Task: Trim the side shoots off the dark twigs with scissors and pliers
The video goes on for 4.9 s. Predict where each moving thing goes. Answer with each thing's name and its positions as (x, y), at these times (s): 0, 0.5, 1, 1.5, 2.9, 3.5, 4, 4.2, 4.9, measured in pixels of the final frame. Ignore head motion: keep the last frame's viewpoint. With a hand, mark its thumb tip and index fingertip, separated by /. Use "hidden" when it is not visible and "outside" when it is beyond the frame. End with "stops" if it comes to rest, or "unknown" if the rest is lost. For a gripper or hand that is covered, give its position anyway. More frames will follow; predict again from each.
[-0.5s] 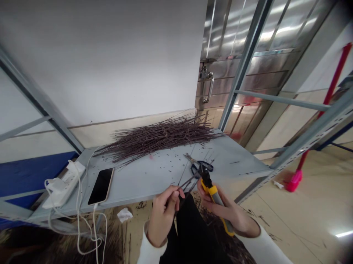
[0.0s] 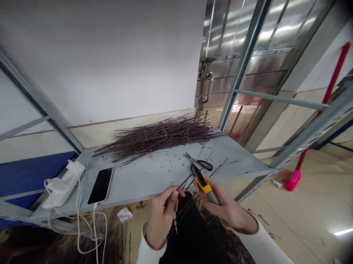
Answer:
yellow-handled cutting pliers: (208, 191) (204, 190) (203, 174) (207, 198) (289, 183) (224, 158) (217, 159) stops
small bunch of dark twigs: (185, 187) (183, 190) (178, 189) (179, 190) (184, 196) (170, 190) (174, 189) (176, 193) (164, 184)
left hand: (176, 190)/(184, 198) (171, 188)/(178, 199) (170, 189)/(175, 200) (170, 179)/(174, 188) (162, 175)/(166, 180) (155, 168)/(160, 171) (156, 168)/(161, 171) (157, 169)/(162, 173) (157, 172)/(155, 164)
right hand: (202, 201)/(194, 181) (202, 199)/(200, 194) (203, 178)/(203, 171) (211, 213)/(206, 203) (267, 173)/(271, 177) (217, 160)/(221, 158) (217, 164)/(212, 164) (198, 193)/(180, 188) (163, 184)/(163, 187)

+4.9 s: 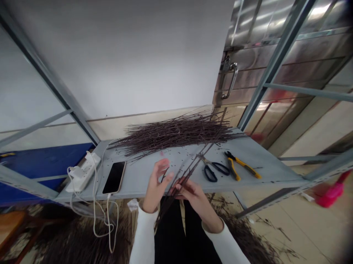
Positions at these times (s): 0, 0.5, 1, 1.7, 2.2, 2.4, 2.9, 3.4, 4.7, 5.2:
dark-handled scissors: (211, 166) (211, 166) (211, 166) (211, 166) (211, 166) (211, 166) (211, 166) (209, 165) (194, 182) (194, 188)
left hand: (170, 171)/(168, 163) (173, 179)/(173, 178) (168, 177)/(164, 183) (176, 186)/(170, 189) (178, 184)/(175, 186) (179, 183)/(175, 185) (178, 179)/(175, 175) (177, 181)/(175, 179) (171, 180)/(169, 180) (174, 184)/(174, 182)
right hand: (176, 185)/(175, 187) (178, 172)/(177, 174) (178, 173)/(178, 176) (175, 185)/(172, 186) (175, 184)/(172, 186) (174, 184)/(171, 188) (192, 174)/(186, 179) (209, 170)/(210, 164) (191, 186)/(191, 185) (188, 190)/(191, 189)

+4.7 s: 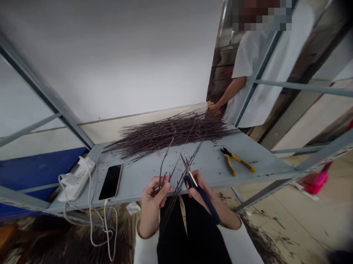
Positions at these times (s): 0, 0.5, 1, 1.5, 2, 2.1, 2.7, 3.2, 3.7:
dark-handled scissors: (194, 183) (193, 189) (197, 188) (196, 184) (196, 193) (197, 191) (197, 189) (199, 192) (197, 196)
left hand: (169, 182)/(167, 182) (173, 186)/(172, 184) (176, 187)/(176, 189) (175, 188)/(175, 190) (174, 188)/(174, 189) (175, 188)/(175, 190) (179, 192)/(176, 201) (175, 189)/(174, 198) (175, 190)/(175, 189)
right hand: (190, 187)/(190, 185) (187, 191)/(191, 190) (191, 193)/(200, 190) (194, 192)/(204, 188) (195, 199)/(204, 197) (194, 199)/(203, 198) (188, 194)/(200, 193) (190, 193)/(204, 196) (187, 198)/(199, 200)

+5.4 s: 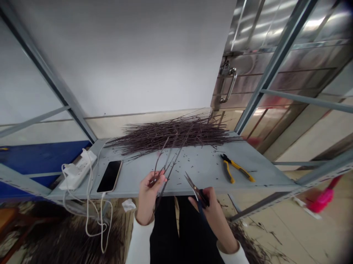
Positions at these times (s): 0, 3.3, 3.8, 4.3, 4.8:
yellow-handled cutting pliers: (233, 166) (232, 168) (237, 173) (196, 183) (191, 180)
dark-handled scissors: (197, 194) (198, 165) stops
right hand: (192, 196)/(204, 196) (228, 175)/(235, 166) (233, 175)/(230, 173) (195, 190)/(191, 179) (190, 185)/(187, 178)

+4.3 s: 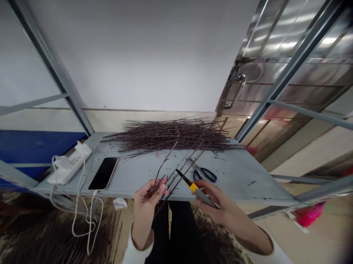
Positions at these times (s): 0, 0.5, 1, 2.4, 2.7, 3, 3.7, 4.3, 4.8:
yellow-handled cutting pliers: (199, 192) (195, 188) (185, 177) (193, 198) (203, 197) (205, 202) (203, 201) stops
small bunch of dark twigs: (165, 183) (167, 185) (165, 183) (173, 189) (178, 191) (180, 193) stops
left hand: (167, 184)/(165, 184) (169, 188)/(168, 185) (166, 183)/(166, 185) (171, 189)/(174, 197) (174, 192)/(174, 208) (177, 194)/(176, 211) (175, 196)/(174, 213) (174, 196)/(179, 202) (173, 196)/(167, 217)
right hand: (196, 199)/(192, 185) (191, 194)/(188, 184) (182, 184)/(185, 175) (189, 203)/(188, 193) (197, 200)/(202, 188) (196, 196)/(208, 190) (200, 205)/(198, 192) (196, 207)/(198, 190) (197, 207)/(197, 191)

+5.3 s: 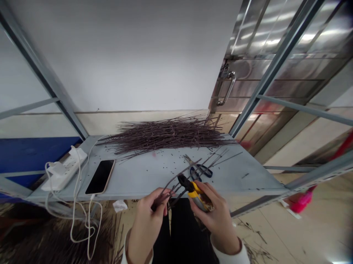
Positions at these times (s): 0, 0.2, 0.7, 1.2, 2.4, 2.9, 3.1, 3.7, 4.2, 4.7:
yellow-handled cutting pliers: (195, 194) (193, 189) (191, 194) (192, 212) (181, 196) (181, 197) (184, 191) (193, 197) (192, 203) (198, 199)
small bunch of dark twigs: (173, 191) (172, 191) (169, 190) (171, 187) (166, 184) (165, 184) (168, 184) (169, 190) (172, 193) (176, 191)
left hand: (168, 195)/(172, 196) (170, 196)/(174, 195) (165, 191)/(168, 193) (170, 190)/(174, 196) (164, 182)/(167, 181) (164, 183)/(166, 183) (166, 186)/(168, 184) (165, 188)/(167, 188) (169, 189)/(173, 189) (170, 191)/(176, 188)
right hand: (192, 197)/(193, 183) (191, 190)/(192, 178) (187, 198)/(186, 186) (194, 210)/(182, 216) (175, 196)/(171, 196) (177, 200)/(173, 200) (180, 194)/(181, 186) (193, 199)/(192, 186) (187, 210)/(184, 198) (194, 203)/(191, 194)

